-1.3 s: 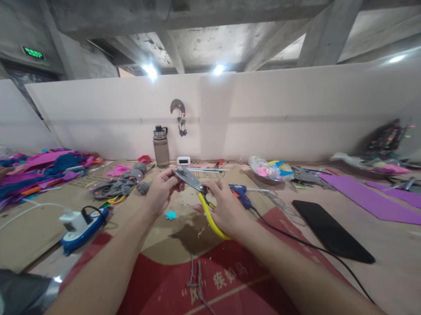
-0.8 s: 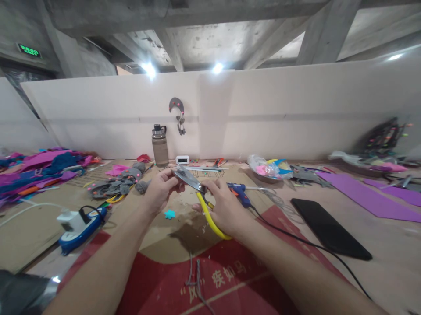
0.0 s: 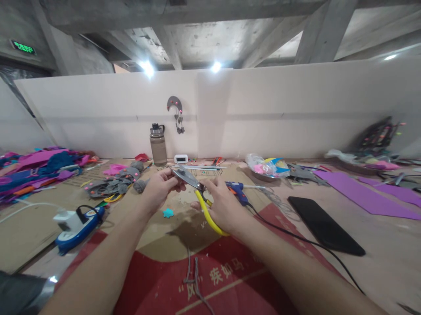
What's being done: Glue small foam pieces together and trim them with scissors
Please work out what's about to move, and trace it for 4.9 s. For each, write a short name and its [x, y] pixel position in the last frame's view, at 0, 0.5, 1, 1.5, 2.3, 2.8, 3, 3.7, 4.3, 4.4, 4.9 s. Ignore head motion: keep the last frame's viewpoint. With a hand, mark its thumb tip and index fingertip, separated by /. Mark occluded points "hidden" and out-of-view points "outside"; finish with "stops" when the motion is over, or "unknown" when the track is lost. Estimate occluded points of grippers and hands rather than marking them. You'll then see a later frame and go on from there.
yellow-handled scissors: [199, 190] [199, 190] [199, 189] [208, 185] [205, 186] [200, 190] stops
left hand: [184, 179]/[185, 180] [187, 178]/[186, 181] [186, 178]/[186, 180] [182, 175]/[182, 164] [180, 174]/[178, 170] [182, 174]/[182, 174] [184, 176]/[184, 176] stops
right hand: [194, 203]/[198, 186] [194, 204]/[197, 186] [194, 203]/[198, 185] [202, 191]/[203, 182] [200, 193]/[201, 182] [195, 201]/[197, 184] stops

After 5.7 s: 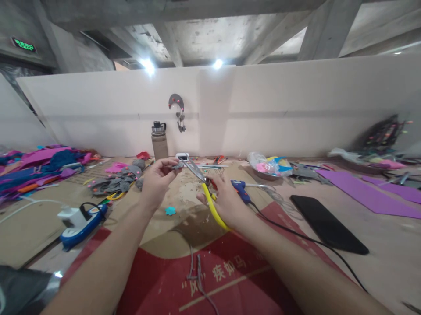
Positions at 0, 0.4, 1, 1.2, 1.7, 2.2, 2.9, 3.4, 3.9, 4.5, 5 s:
small gray foam piece: [180, 165] [180, 165] [179, 170] [179, 170] [179, 169] [179, 169] [179, 170] [180, 172] [181, 172] [179, 169] [171, 164]
left hand: [180, 170]/[177, 165] [181, 170]/[177, 163] [186, 176]/[177, 160] [187, 177]/[178, 161] [188, 179]/[180, 162] [189, 180]/[181, 162] [188, 181]/[183, 162] [186, 179]/[179, 168] [182, 175]/[176, 174] [184, 172]/[176, 166] [174, 168]/[169, 161]
right hand: [200, 195]/[203, 179] [199, 194]/[202, 188] [198, 200]/[202, 184] [198, 200]/[202, 184] [198, 200]/[202, 184] [198, 200]/[201, 185] [198, 201]/[201, 185] [198, 201]/[201, 180] [203, 188]/[207, 176] [203, 189]/[204, 179] [216, 196]/[205, 181]

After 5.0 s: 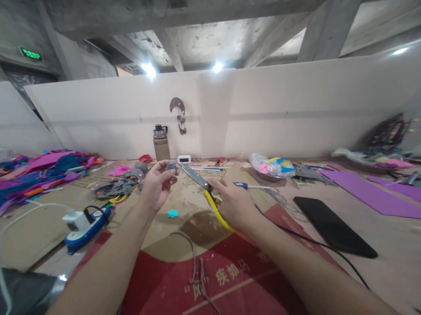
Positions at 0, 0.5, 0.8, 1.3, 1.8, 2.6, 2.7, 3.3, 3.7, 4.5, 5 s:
yellow-handled scissors: [207, 190] [206, 191] [206, 192] [207, 192] [207, 192] [208, 189] [207, 190] [209, 210] stops
small gray foam piece: [173, 167] [173, 167] [173, 167] [174, 167] [174, 167] [171, 167] [172, 167] [202, 186] [204, 189] [194, 178] [188, 176]
left hand: [176, 171]/[171, 164] [177, 172]/[173, 164] [178, 173]/[175, 164] [178, 173]/[174, 165] [178, 172]/[174, 163] [173, 173]/[169, 166] [175, 173]/[170, 166] [198, 188]/[198, 187] [202, 192]/[202, 189] [192, 183]/[191, 185] [192, 179]/[190, 174]
right hand: [218, 198]/[207, 183] [218, 199]/[207, 186] [218, 199]/[207, 186] [219, 197]/[207, 185] [220, 197]/[207, 185] [204, 194]/[205, 186] [205, 197]/[206, 191] [209, 190]/[207, 182] [211, 190]/[207, 190] [212, 201]/[213, 202] [213, 216]/[212, 208]

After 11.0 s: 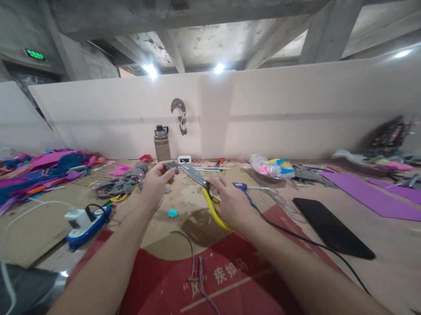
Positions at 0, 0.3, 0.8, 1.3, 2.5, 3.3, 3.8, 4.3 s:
left hand: [176, 170]/[176, 165] [176, 169]/[176, 167] [172, 170]/[174, 166] [171, 171]/[173, 169] [172, 171]/[172, 171] [170, 167]/[173, 159] stops
right hand: [211, 197]/[205, 180] [212, 196]/[205, 179] [208, 197]/[203, 182] [208, 198]/[203, 184] [211, 197]/[203, 185] [209, 198]/[204, 184] [211, 203]/[202, 189] [210, 203]/[201, 190]

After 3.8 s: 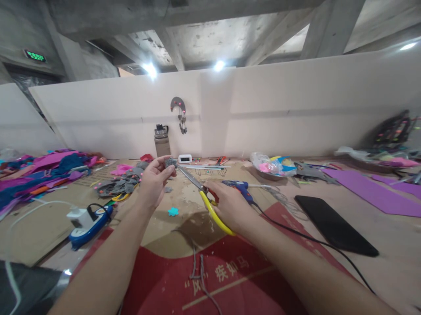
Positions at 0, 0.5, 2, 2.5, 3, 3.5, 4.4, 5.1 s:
right hand: [212, 202]/[202, 187] [211, 201]/[202, 189] [210, 203]/[199, 191] [212, 204]/[199, 194] [202, 197]/[200, 189] [207, 201]/[199, 190] [211, 204]/[199, 193] [208, 205]/[197, 193]

